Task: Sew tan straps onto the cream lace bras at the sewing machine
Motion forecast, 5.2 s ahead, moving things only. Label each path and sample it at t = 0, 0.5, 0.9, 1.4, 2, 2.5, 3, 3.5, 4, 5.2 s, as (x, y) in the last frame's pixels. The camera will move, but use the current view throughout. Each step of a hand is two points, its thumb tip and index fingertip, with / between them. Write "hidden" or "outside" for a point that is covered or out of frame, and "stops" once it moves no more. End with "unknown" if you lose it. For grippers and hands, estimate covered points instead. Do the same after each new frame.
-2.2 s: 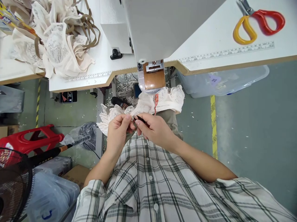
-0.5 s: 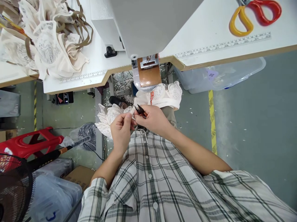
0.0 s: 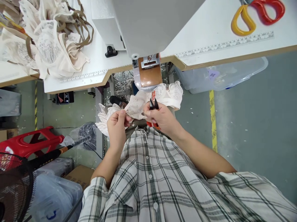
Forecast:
cream lace bra with tan strap: (137, 105) (137, 103) (137, 102) (137, 101) (138, 104) (140, 104) (141, 103) (142, 103) (143, 104) (143, 108)
red thread snips with black blades: (154, 111) (145, 114) (142, 113) (144, 112) (146, 111) (141, 118) (142, 118) (142, 118) (142, 117) (148, 133)
left hand: (124, 109)/(128, 118) (127, 110)/(129, 119) (127, 110)/(130, 118) (127, 111)/(130, 118) (129, 113)/(132, 114) (130, 116)/(132, 115) (130, 116)/(133, 115) (131, 117)/(133, 116) (133, 119)/(135, 119) (132, 128)/(135, 126)
right hand: (145, 112)/(148, 114) (137, 113)/(137, 113) (138, 112)/(139, 115) (136, 112)/(135, 110) (142, 110)/(144, 111) (136, 119)/(138, 126) (137, 119)/(139, 127) (137, 119)/(142, 128) (137, 118)/(142, 127) (136, 125)/(138, 132)

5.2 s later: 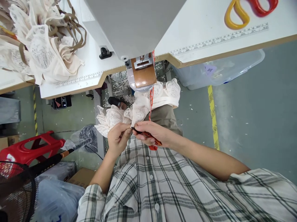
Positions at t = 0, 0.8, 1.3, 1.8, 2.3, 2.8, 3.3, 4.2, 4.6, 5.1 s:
cream lace bra with tan strap: (140, 109) (140, 109) (140, 109) (140, 109) (140, 109) (136, 106) (133, 108) (133, 109) (134, 109) (135, 108)
red thread snips with black blades: (146, 134) (147, 133) (147, 134) (147, 136) (147, 135) (143, 120) (144, 126) (138, 125) (138, 126) (139, 123)
left hand: (130, 130)/(132, 128) (129, 128)/(132, 126) (132, 130)/(135, 129) (131, 131)/(135, 130) (129, 129)/(132, 129) (130, 129)/(132, 128) (129, 125)/(131, 129) (124, 123)/(127, 128) (125, 124)/(129, 128) (126, 123)/(130, 127)
right hand: (133, 128)/(135, 134) (135, 125)/(135, 132) (136, 126)/(137, 133) (135, 130)/(138, 134) (133, 126)/(136, 133) (135, 127)/(133, 119) (139, 124)/(135, 124) (133, 127)/(137, 131) (133, 127)/(139, 132) (133, 126)/(140, 133)

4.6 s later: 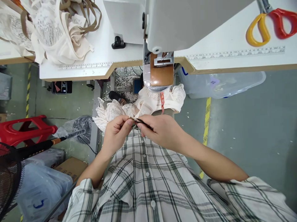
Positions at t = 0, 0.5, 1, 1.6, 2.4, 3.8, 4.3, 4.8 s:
cream lace bra with tan strap: (143, 107) (145, 105) (145, 105) (147, 105) (141, 106) (141, 108) (141, 105) (160, 111)
red thread snips with black blades: (146, 125) (146, 122) (146, 122) (145, 123) (148, 119) (170, 99) stops
left hand: (132, 120)/(134, 125) (133, 119)/(135, 125) (134, 119)/(135, 124) (135, 121)/(136, 126) (135, 121)/(136, 127) (142, 125)/(143, 130) (139, 120)/(144, 124) (145, 118)/(146, 110)
right hand: (139, 124)/(144, 130) (139, 124)/(145, 132) (141, 125)/(146, 133) (140, 125)/(147, 132) (141, 121)/(140, 121) (141, 122)/(140, 123) (148, 123)/(145, 116) (172, 99)/(169, 108)

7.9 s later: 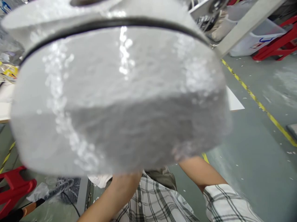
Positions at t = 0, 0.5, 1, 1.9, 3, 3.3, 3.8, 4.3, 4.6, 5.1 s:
cream lace bra with tan strap: hidden hidden (147, 153) (137, 149) (155, 158) (155, 163) (154, 165) (155, 173) (150, 181) (158, 190)
left hand: (144, 153)/(140, 135) (143, 150)/(141, 134) (136, 151)/(131, 138) (118, 140)/(120, 140) (152, 171)/(157, 169) (150, 174)/(154, 185) (148, 175)/(151, 182) (144, 182)/(140, 183) (128, 185)/(123, 195) (139, 195)/(137, 192)

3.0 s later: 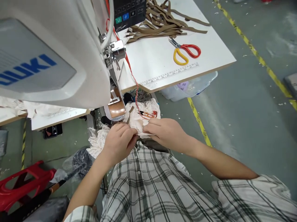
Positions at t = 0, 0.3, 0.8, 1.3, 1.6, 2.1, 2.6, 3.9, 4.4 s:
cream lace bra with tan strap: (137, 126) (137, 130) (137, 131) (141, 140) (142, 148) (147, 152) (142, 152) (138, 144) (144, 142)
red and yellow handled scissors: (183, 51) (183, 51) (183, 51) (183, 51) (183, 51) (183, 51) (183, 51) (184, 128) (157, 152)
left hand: (135, 136)/(139, 134) (133, 139)/(136, 146) (132, 141)/(134, 145) (131, 147)/(129, 150) (121, 154)/(118, 163) (130, 158)/(129, 158) (129, 155)/(132, 156) (124, 144)/(122, 143) (141, 150)/(139, 146)
right hand: (147, 129)/(147, 134) (147, 131)/(147, 137) (146, 132)/(146, 138) (148, 145)/(147, 132) (158, 150)/(155, 141) (158, 154)/(152, 147) (157, 152)/(153, 147) (178, 133)/(176, 119) (158, 161)/(154, 146)

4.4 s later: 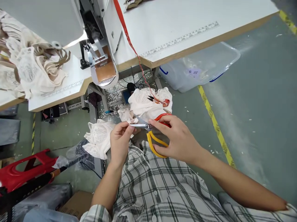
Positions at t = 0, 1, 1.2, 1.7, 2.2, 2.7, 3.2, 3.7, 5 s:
cream lace bra with tan strap: (137, 117) (143, 115) (141, 115) (139, 115) (138, 114) (138, 113) (137, 113) (136, 113) (134, 112)
left hand: (133, 125)/(131, 122) (140, 124)/(139, 122) (140, 125)/(139, 123) (138, 124)/(137, 123) (137, 124)/(135, 120) stops
right hand: (154, 141)/(148, 121) (156, 132)/(154, 117) (153, 133)/(151, 117) (155, 132)/(153, 117) (155, 132)/(152, 117) (154, 132)/(150, 117) (153, 131)/(150, 116) (152, 130)/(148, 114) (150, 129)/(146, 115)

